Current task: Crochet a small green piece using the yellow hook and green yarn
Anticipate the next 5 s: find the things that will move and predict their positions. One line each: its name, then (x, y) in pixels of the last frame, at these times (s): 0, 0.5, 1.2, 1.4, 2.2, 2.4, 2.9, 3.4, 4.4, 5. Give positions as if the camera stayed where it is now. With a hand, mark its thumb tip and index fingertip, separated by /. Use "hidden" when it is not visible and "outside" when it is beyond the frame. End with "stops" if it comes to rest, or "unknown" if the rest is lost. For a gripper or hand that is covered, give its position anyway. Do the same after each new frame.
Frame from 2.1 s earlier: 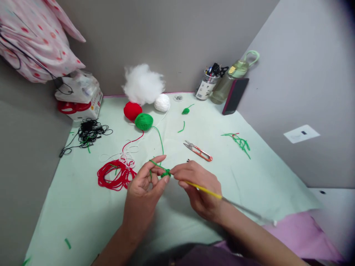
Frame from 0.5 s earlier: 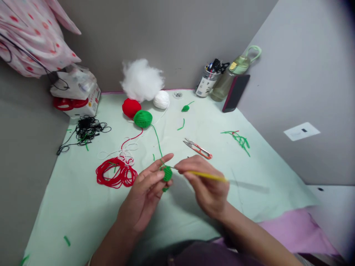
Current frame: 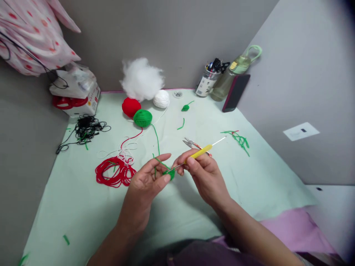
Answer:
yellow-handled crochet hook: (201, 152) (198, 208) (189, 201) (213, 162) (203, 153) (211, 164) (209, 194) (202, 196) (209, 161) (203, 155)
small green crochet piece with working yarn: (170, 174) (168, 174) (166, 170) (164, 171) (169, 173) (166, 172) (163, 168) (164, 167) (170, 177) (167, 179)
left hand: (171, 171)/(168, 156) (173, 174)/(165, 157) (172, 168)/(168, 153) (167, 167)/(168, 155) (170, 171)/(165, 158) (168, 172)/(164, 160) (165, 169)/(159, 157) (165, 168)/(158, 153) (171, 174)/(168, 157) (171, 174)/(169, 156)
right hand: (187, 159)/(179, 166) (176, 184)/(164, 182) (177, 177)/(165, 173) (187, 166)/(178, 166) (189, 159)/(180, 165) (186, 168)/(177, 171) (178, 184)/(166, 183) (177, 179)/(166, 179) (187, 168)/(178, 171) (191, 159)/(182, 165)

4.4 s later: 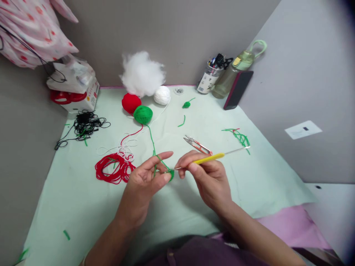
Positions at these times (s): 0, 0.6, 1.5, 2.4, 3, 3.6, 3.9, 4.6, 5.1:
yellow-handled crochet hook: (210, 158) (204, 152) (193, 194) (203, 186) (201, 149) (213, 180) (205, 190) (215, 162) (202, 158)
small green crochet piece with working yarn: (170, 174) (167, 176) hidden (173, 178) (170, 171) (165, 172) (169, 175) (164, 169) (169, 171)
left hand: (171, 171)/(168, 154) (171, 171)/(169, 153) (170, 163)/(164, 148) (172, 167)/(167, 150) (170, 168)/(169, 153) (169, 170)/(161, 152) (171, 166)/(169, 151) stops
right hand: (187, 165)/(178, 168) (191, 156)/(183, 162) (176, 169)/(168, 167) (180, 170)/(171, 167) (189, 154)/(181, 159) (184, 174)/(174, 175) (182, 176)/(170, 173) (188, 165)/(179, 164) (180, 164)/(172, 163)

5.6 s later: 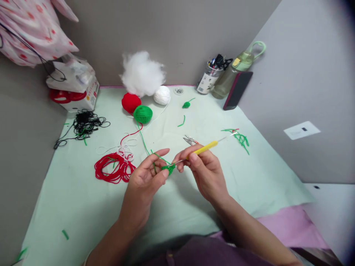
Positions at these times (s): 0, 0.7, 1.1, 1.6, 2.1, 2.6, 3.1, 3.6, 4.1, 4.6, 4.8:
yellow-handled crochet hook: (205, 149) (212, 184) (212, 154) (210, 166) (201, 149) (217, 169) (206, 197) (205, 163) (206, 154) (204, 149) (209, 171)
right hand: (190, 154)/(181, 160) (181, 177)/(171, 174) (188, 161)/(178, 163) (184, 165)/(174, 164) (186, 156)/(179, 162) (188, 171)/(178, 170) (179, 179)/(166, 176) (183, 164)/(173, 166) (185, 159)/(177, 162) (187, 156)/(178, 163) (183, 170)/(172, 171)

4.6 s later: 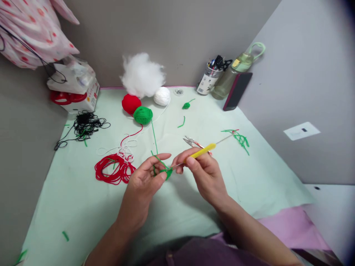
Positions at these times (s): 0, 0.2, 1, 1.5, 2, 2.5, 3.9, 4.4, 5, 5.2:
yellow-handled crochet hook: (203, 151) (208, 173) (191, 198) (203, 154) (210, 182) (202, 163) (194, 204) (189, 203) (201, 153) (204, 151)
right hand: (186, 158)/(178, 165) (182, 171)/(171, 173) (176, 176)/(164, 171) (183, 160)/(175, 163) (181, 175)/(168, 174) (182, 166)/(171, 167) (178, 177)/(166, 176) (175, 178)/(162, 173) (188, 158)/(179, 162) (191, 156)/(180, 162)

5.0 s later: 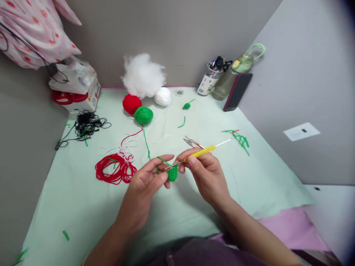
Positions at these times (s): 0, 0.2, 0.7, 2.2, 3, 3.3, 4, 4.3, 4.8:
yellow-handled crochet hook: (201, 152) (204, 151) (209, 191) (207, 153) (210, 160) (187, 209) (195, 196) (200, 163) (208, 164)
small green crochet piece with working yarn: (172, 173) (172, 174) (166, 172) (164, 175) (168, 175) (168, 171) (167, 175) (171, 172) (166, 173)
left hand: (168, 169)/(171, 158) (171, 172)/(172, 158) (170, 172)/(165, 155) (168, 169)/(169, 152) (168, 171)/(167, 157) (171, 169)/(166, 151) (168, 165)/(169, 153) (171, 169)/(170, 154) (168, 171)/(165, 157)
right hand: (188, 157)/(180, 161) (191, 156)/(181, 161) (180, 177)/(169, 175) (192, 158)/(183, 162) (189, 165)/(178, 170) (174, 181)/(163, 179) (177, 175)/(166, 170) (182, 164)/(172, 164) (184, 167)/(174, 169)

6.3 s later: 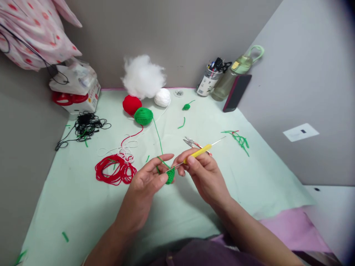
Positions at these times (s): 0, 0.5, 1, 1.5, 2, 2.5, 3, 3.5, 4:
yellow-handled crochet hook: (200, 151) (199, 205) (203, 164) (204, 159) (203, 160) (203, 157) (209, 158) (215, 164) (208, 178)
small green crochet piece with working yarn: (170, 176) (164, 172) (166, 173) (167, 173) (168, 174) (170, 173) (165, 173) stops
left hand: (169, 171)/(171, 157) (170, 170)/(163, 153) (172, 170)/(169, 154) (168, 167)/(168, 152) (170, 169)/(168, 149) (171, 170)/(170, 154) (169, 172)/(166, 156) (166, 168)/(167, 152) (167, 165)/(169, 153)
right hand: (188, 157)/(179, 163) (178, 181)/(166, 179) (181, 167)/(170, 167) (185, 164)/(175, 164) (185, 163)/(176, 164) (184, 161)/(176, 164) (189, 162)/(178, 167) (190, 169)/(179, 167) (182, 170)/(171, 167)

